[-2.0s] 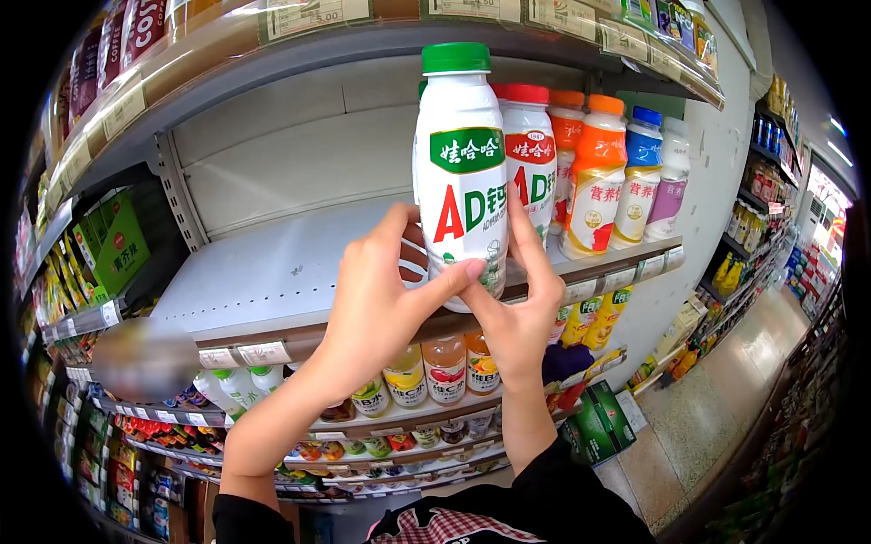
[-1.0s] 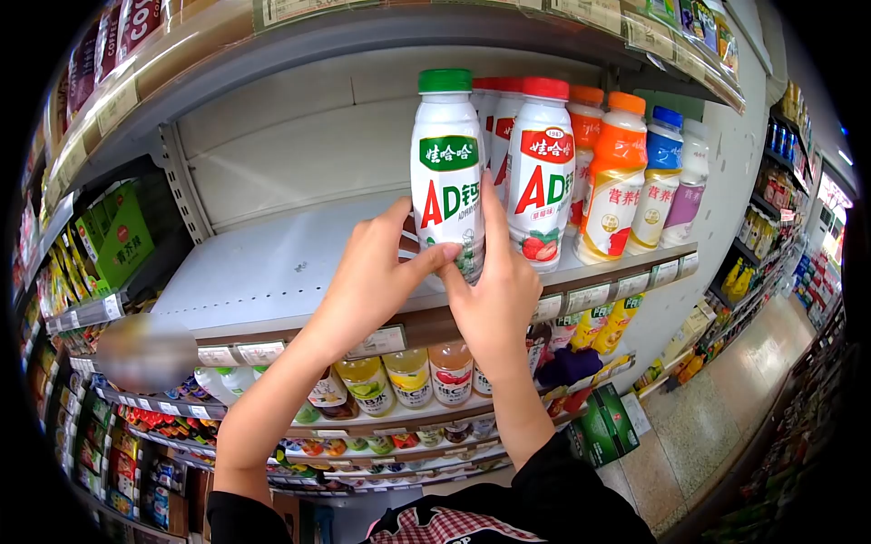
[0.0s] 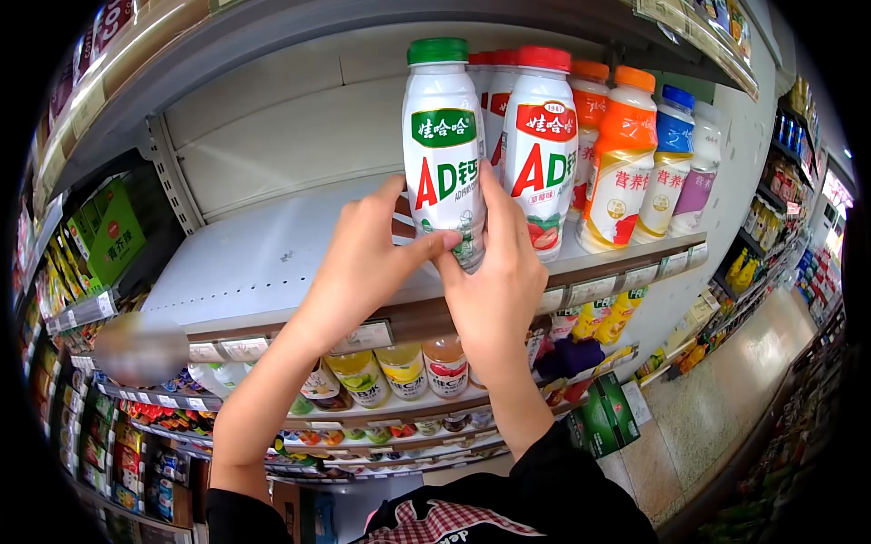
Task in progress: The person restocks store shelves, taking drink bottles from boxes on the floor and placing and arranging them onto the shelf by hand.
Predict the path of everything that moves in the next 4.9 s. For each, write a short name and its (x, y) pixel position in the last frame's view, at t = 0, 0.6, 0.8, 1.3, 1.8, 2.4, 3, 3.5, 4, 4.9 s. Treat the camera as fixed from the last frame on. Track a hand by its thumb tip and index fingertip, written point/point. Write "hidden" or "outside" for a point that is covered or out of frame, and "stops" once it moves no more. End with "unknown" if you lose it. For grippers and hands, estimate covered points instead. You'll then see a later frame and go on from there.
white AD calcium milk bottle with green cap: hidden hidden hidden hidden (269, 533) (269, 533) (269, 533) (270, 535) (259, 531) (138, 479)
left hand: (451, 236)/(429, 201) (436, 250)/(398, 184) (418, 303)/(368, 220) (247, 409)/(195, 344) (159, 467)/(157, 467) (247, 513)/(242, 513) (278, 515)/(273, 512) (276, 511)/(275, 510) (265, 512)/(265, 513) (144, 480)/(137, 478)
right hand: (448, 241)/(490, 166) (447, 249)/(485, 179) (418, 291)/(456, 213) (258, 390)/(232, 356) (159, 468)/(159, 461) (186, 512)/(189, 508) (219, 511)/(219, 510) (224, 514)/(225, 513) (211, 517)/(215, 516) (206, 511)/(198, 469)

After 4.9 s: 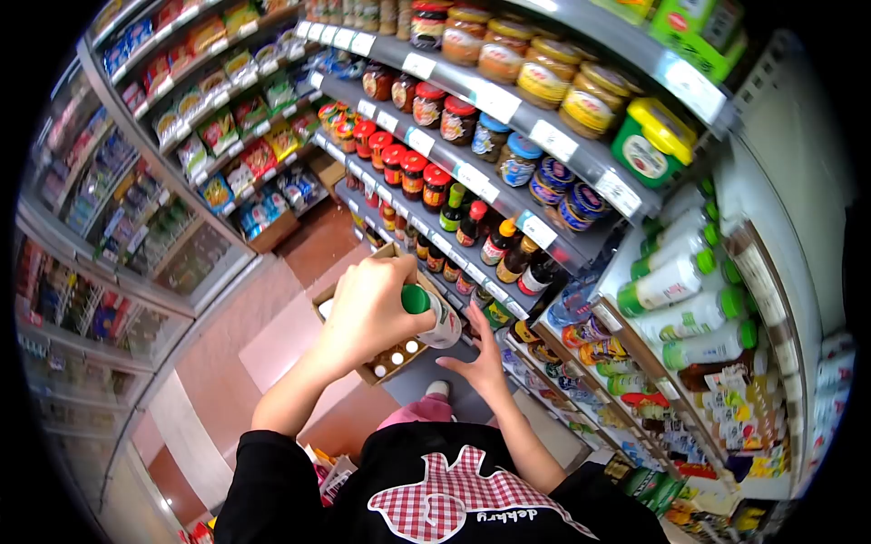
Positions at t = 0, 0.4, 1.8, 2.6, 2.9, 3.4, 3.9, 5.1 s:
white AD calcium milk bottle with green cap: (430, 314) (500, 335) hidden hidden hidden hidden hidden hidden
left hand: (426, 311)/(402, 293) (525, 292)/(497, 261) unknown
right hand: (437, 362)/(473, 304) (479, 384)/(492, 323) (744, 450)/(787, 429) unknown

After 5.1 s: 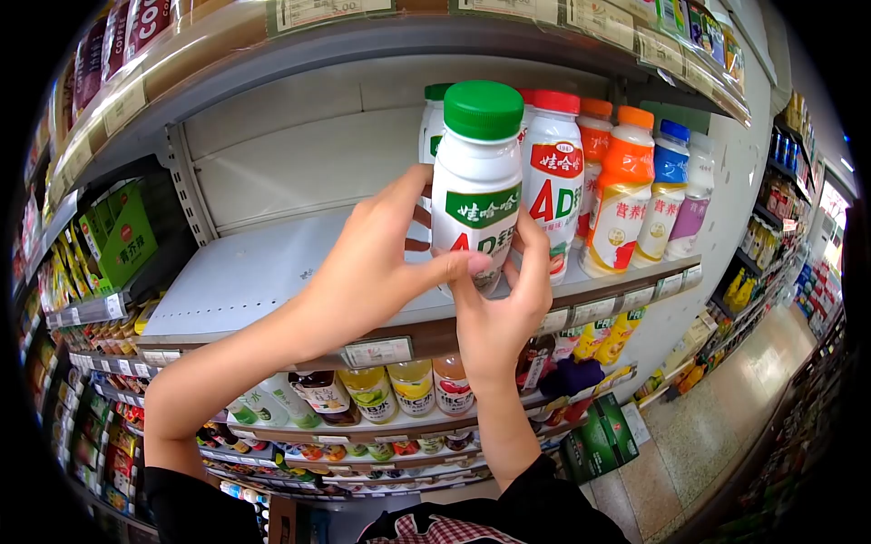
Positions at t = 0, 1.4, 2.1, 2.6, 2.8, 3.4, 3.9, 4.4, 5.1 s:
white AD calcium milk bottle with green cap: (476, 190) (461, 188) (455, 183) (452, 190) stops
left hand: (486, 259)/(456, 193) (462, 262)/(447, 242) (452, 251)/(426, 243) (342, 345)/(346, 329) (258, 388)/(244, 371) (140, 471)/(146, 475) (216, 526)/(222, 523) outside outside
right hand: (445, 247)/(510, 203) (460, 270)/(497, 217) (460, 261)/(490, 211) (368, 350)/(357, 310) (277, 386)/(257, 362) (150, 478)/(146, 472) (171, 516)/(168, 512) (188, 536)/(185, 534) unknown

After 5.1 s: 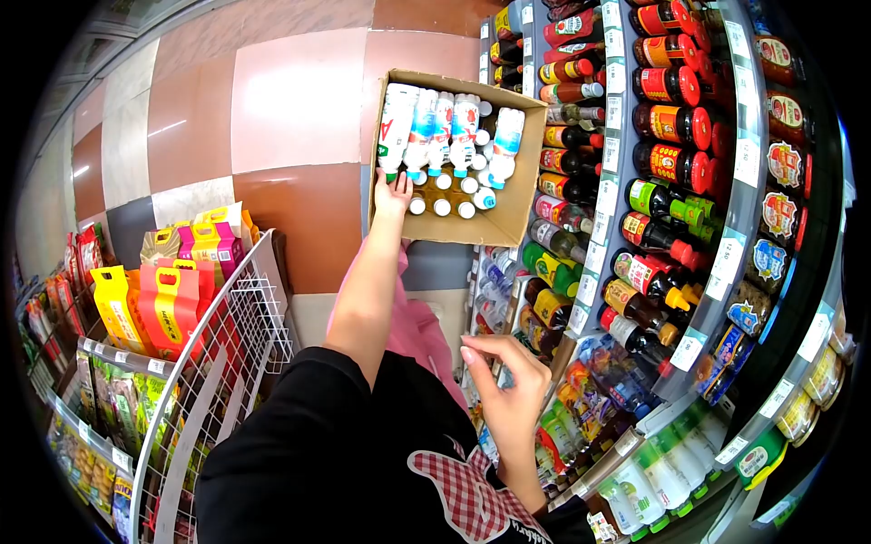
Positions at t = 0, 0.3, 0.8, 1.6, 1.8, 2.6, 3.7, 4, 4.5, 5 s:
white AD calcium milk bottle with green cap: (395, 129) (402, 128) (397, 126) (585, 328) (683, 508) outside outside outside outside outside
left hand: (375, 167)/(388, 168) (397, 167)/(402, 168) (401, 152)/(384, 160) (586, 371)/(631, 337) outside unknown

